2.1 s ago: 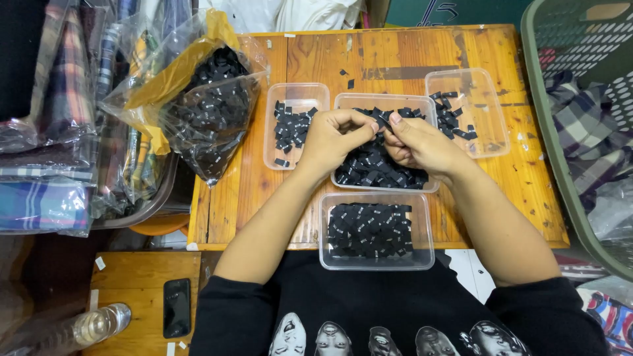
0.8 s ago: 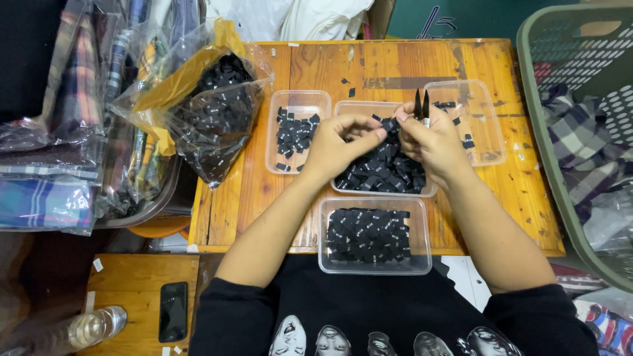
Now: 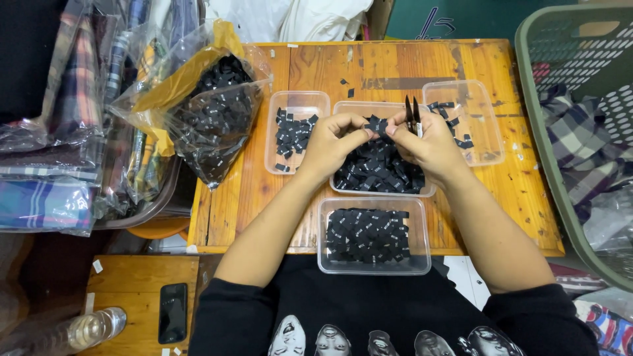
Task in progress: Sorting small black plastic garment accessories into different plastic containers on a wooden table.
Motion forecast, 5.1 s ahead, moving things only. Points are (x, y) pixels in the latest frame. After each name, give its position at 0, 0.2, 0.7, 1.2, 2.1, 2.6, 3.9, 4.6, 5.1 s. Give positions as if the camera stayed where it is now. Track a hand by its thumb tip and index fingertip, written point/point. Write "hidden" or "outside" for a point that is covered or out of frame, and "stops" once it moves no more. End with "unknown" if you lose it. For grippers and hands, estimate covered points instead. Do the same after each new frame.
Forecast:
black thread snips: (414, 119) (416, 117) (408, 126) (399, 126) (398, 124) (413, 121) (412, 121) (413, 118) (390, 134)
black label strip: (378, 125) (379, 125) (372, 112) (378, 117) (380, 119) (379, 129) (380, 131) (380, 126) (378, 125)
left hand: (374, 130)/(376, 129) (374, 129)/(376, 128) (370, 119)/(369, 116) (377, 126)/(377, 121) (377, 127)/(377, 121) (378, 135)/(379, 134) (378, 141)/(380, 134) (377, 130)/(378, 124) (376, 128)/(378, 124)
right hand: (387, 128)/(388, 125) (389, 125)/(390, 122) (416, 103)/(386, 133) (403, 107)/(395, 143) (405, 107)/(400, 144) (383, 130)/(386, 122) (383, 128)/(384, 124) (386, 126)/(387, 123) (392, 117)/(383, 152)

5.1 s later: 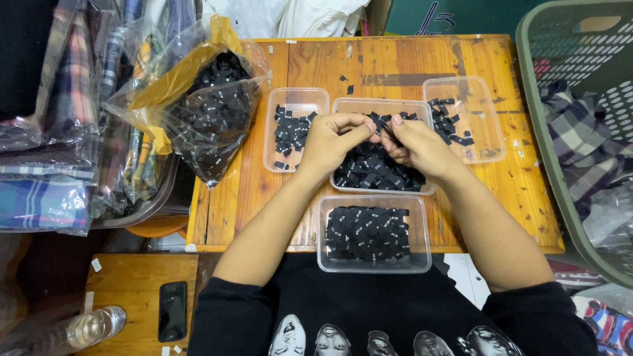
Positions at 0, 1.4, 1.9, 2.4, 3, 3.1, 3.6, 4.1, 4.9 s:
black thread snips: (391, 132) (389, 131) (389, 130) (391, 131) (408, 119) (403, 114) (390, 133) stops
right hand: (393, 113)/(384, 149) (393, 111)/(393, 148) (392, 113)/(393, 147) (394, 110)/(390, 147) (387, 119)/(386, 125) (401, 107)/(388, 128) (393, 113)/(388, 149) (392, 112)/(393, 148) (392, 112)/(395, 147)

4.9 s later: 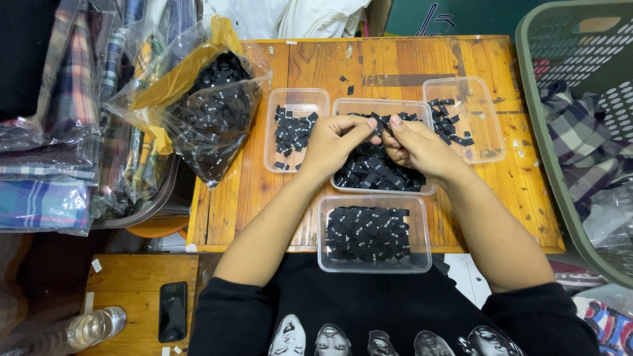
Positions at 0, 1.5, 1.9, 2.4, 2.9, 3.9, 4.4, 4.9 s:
black thread snips: (389, 131) (388, 130) (388, 130) (388, 131) (388, 131) (387, 130) (414, 118) (413, 115)
left hand: (376, 120)/(381, 126) (377, 127)/(381, 124) (377, 127)/(381, 125) (377, 128)/(381, 126) (377, 131)/(381, 128) stops
right hand: (392, 112)/(395, 147) (390, 113)/(396, 147) (390, 111)/(396, 146) (391, 114)/(398, 147) (390, 114)/(398, 148) (390, 114)/(398, 148) (380, 128)/(383, 122) (389, 121)/(389, 121)

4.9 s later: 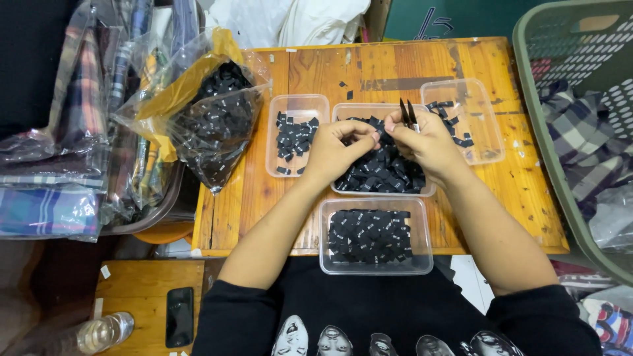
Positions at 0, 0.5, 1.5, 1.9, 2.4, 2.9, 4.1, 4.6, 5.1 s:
black thread snips: (409, 119) (434, 106) (459, 110) (460, 98) (413, 131) stops
black label strip: (384, 132) (398, 120) (448, 111) hidden hidden hidden hidden hidden hidden
left hand: (376, 138)/(379, 132) (375, 140)/(380, 138) (374, 161)/(364, 154) (371, 149)/(370, 147) (375, 133)/(372, 138) (378, 136)/(382, 122) (379, 140)/(377, 138) stops
right hand: (386, 125)/(386, 125) (411, 108)/(411, 105) (449, 118)/(449, 119) (432, 97)/(429, 95) (387, 138)/(387, 135) stops

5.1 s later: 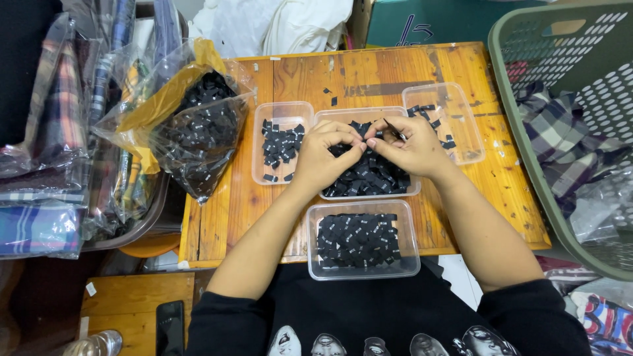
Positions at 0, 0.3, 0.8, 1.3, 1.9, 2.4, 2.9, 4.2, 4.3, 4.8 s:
left hand: (362, 146)/(361, 148) (360, 135)/(362, 124) (364, 148)/(364, 135) (364, 144)/(362, 146) (365, 147)/(363, 136) stops
right hand: (368, 142)/(367, 139) (370, 139)/(369, 137) (368, 140)/(369, 136) (370, 136)/(369, 134) (369, 137)/(368, 136) (371, 130)/(370, 128) (368, 136)/(367, 134) (372, 127)/(371, 129) (370, 126)/(369, 127) (366, 133)/(366, 132)

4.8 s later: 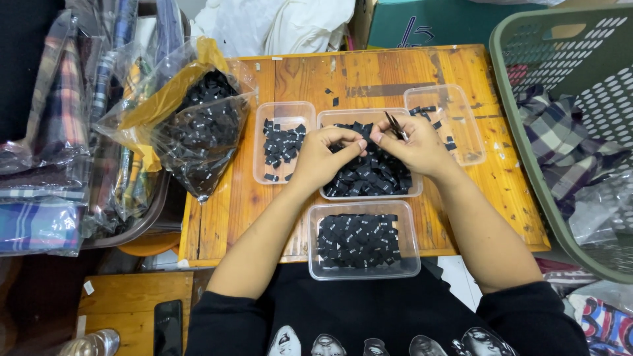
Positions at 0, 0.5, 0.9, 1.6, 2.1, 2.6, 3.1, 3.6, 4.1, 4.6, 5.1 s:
black thread snips: (397, 128) (379, 133) (378, 134) (378, 135) (378, 134) (377, 136) (377, 136) (375, 136) (377, 135) (375, 136) (387, 127)
left hand: (365, 144)/(365, 140) (362, 134)/(361, 128) (364, 136)/(364, 129) (366, 140)/(366, 133) stops
right hand: (368, 133)/(368, 133) (385, 120)/(375, 150) (381, 120)/(381, 156) (379, 121)/(385, 157) (379, 121)/(385, 156) (378, 122)/(385, 157) (377, 123)/(387, 158) (377, 125)/(385, 159) (379, 121)/(387, 158) (378, 126)/(388, 159) (396, 109)/(374, 142)

